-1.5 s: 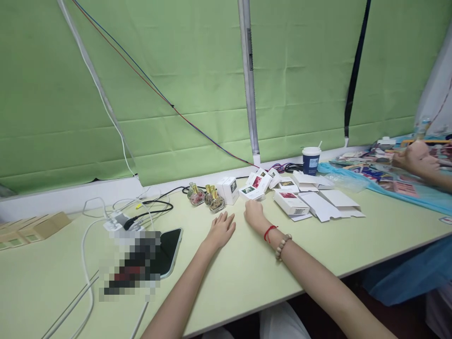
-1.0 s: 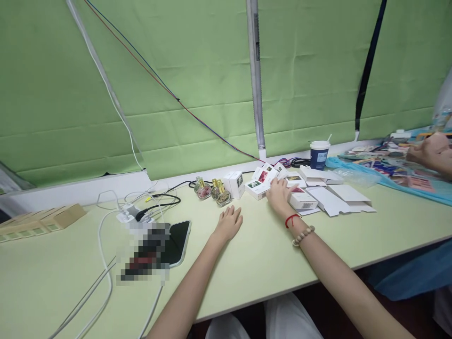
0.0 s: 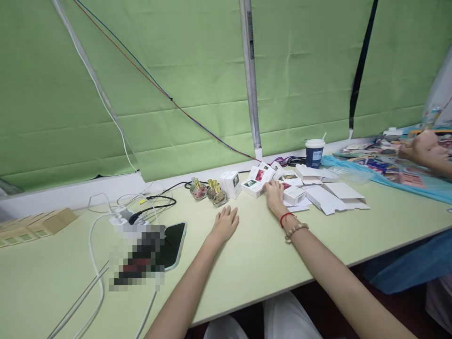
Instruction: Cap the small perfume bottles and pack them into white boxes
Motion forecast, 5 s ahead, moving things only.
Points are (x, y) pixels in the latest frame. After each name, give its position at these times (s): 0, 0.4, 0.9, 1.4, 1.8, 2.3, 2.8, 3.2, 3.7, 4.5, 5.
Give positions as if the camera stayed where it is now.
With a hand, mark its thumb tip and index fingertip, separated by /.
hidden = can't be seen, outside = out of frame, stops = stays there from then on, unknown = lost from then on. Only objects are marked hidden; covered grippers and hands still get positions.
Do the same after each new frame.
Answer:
white cardboard insert: (299, 206) (299, 206) (299, 206) (299, 206) (299, 206) (297, 206) (288, 204) (276, 204) (273, 201) (247, 197) (224, 212)
right hand: (271, 191)/(264, 189) (266, 199)/(263, 195) (261, 205)/(266, 198) (259, 202)/(267, 196) (261, 202)/(268, 192) (259, 203)/(269, 198) (254, 205)/(263, 190) (258, 199)/(260, 182) (261, 203)/(258, 191) (238, 200)/(231, 185) (235, 197)/(231, 193)

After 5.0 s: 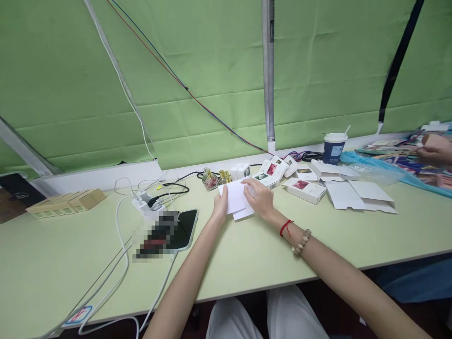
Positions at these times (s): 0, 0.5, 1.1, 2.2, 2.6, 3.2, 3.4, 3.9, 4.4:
white cardboard insert: (238, 199) (240, 207) (241, 211) (247, 202) (245, 205) stops
left hand: (227, 186)/(232, 190) (223, 188)/(235, 195) (233, 189)/(238, 197) unknown
right hand: (246, 188)/(242, 183) (248, 184)/(243, 183) (239, 192)/(235, 190) (242, 190)/(244, 181) (242, 192)/(239, 185) (242, 193)/(241, 183) (241, 195)/(240, 184) (242, 193)/(240, 190) (242, 192)/(238, 190)

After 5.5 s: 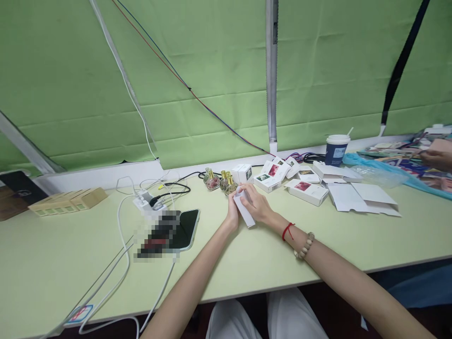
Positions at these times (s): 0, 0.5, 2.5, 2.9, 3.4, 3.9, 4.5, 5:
white cardboard insert: (244, 209) (245, 209) (243, 210) (244, 209) (245, 208) (243, 205) (244, 205) (240, 198)
right hand: (240, 198)/(237, 193) (240, 199)/(237, 193) (236, 210)/(242, 192) (241, 200)/(243, 191) (240, 198)/(243, 191) (243, 192)/(239, 184) (248, 193)/(248, 184) (253, 195)/(258, 188)

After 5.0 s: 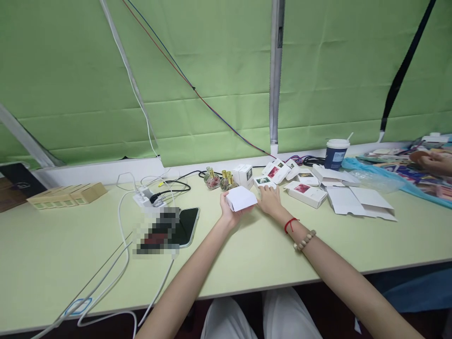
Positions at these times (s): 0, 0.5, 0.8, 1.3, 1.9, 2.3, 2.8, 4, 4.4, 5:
white cardboard insert: (241, 198) (237, 196) (235, 197) (241, 192) (259, 180) (273, 183) (270, 180) (265, 181) (261, 182) (260, 182)
white box with green picture: (265, 183) (262, 188) (256, 191) (249, 203) (251, 203) (248, 198) (245, 190) (244, 194) stops
left hand: (231, 192)/(243, 189) (225, 192)/(238, 187) (225, 192)/(239, 188) (228, 187)/(244, 184) (248, 191)/(244, 186) (253, 206)/(245, 193) (247, 189)/(243, 188) (250, 199)/(243, 188) stops
right hand: (253, 195)/(258, 189) (252, 192)/(258, 188) (247, 194)/(252, 196) (238, 208)/(249, 175) (258, 179)/(273, 171) (284, 172)/(277, 174) (283, 170)/(269, 173) (266, 174)/(265, 169) (271, 172)/(266, 169) (269, 172)/(263, 170)

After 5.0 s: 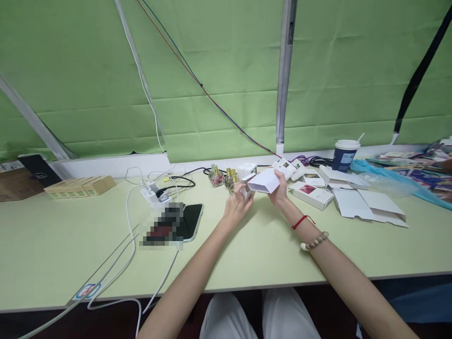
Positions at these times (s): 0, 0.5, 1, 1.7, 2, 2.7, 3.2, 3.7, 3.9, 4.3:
white cardboard insert: (264, 181) (268, 177) (249, 184) (247, 184) (246, 184) (239, 184) (246, 179) (241, 181) (240, 180) (238, 180)
white box with green picture: (247, 194) (253, 195) (252, 201) (250, 204) (249, 203) (241, 202) (247, 195) (242, 196) (241, 195) (240, 193)
left hand: (251, 196)/(245, 186) (257, 200)/(255, 191) (249, 192)/(242, 183) (238, 186)/(240, 185) (236, 184)/(238, 187) (232, 185)/(235, 188) (223, 192)/(224, 192) (221, 192)/(212, 187) (217, 183)/(209, 181) (217, 181)/(212, 178)
right hand: (274, 170)/(267, 169) (259, 175)/(274, 165) (256, 180)/(254, 175) (256, 181)/(253, 180) (248, 188)/(247, 183) (241, 200)/(243, 183) (249, 194)/(253, 182) (244, 197)/(256, 178) (244, 195)/(253, 178) (239, 199)/(245, 183)

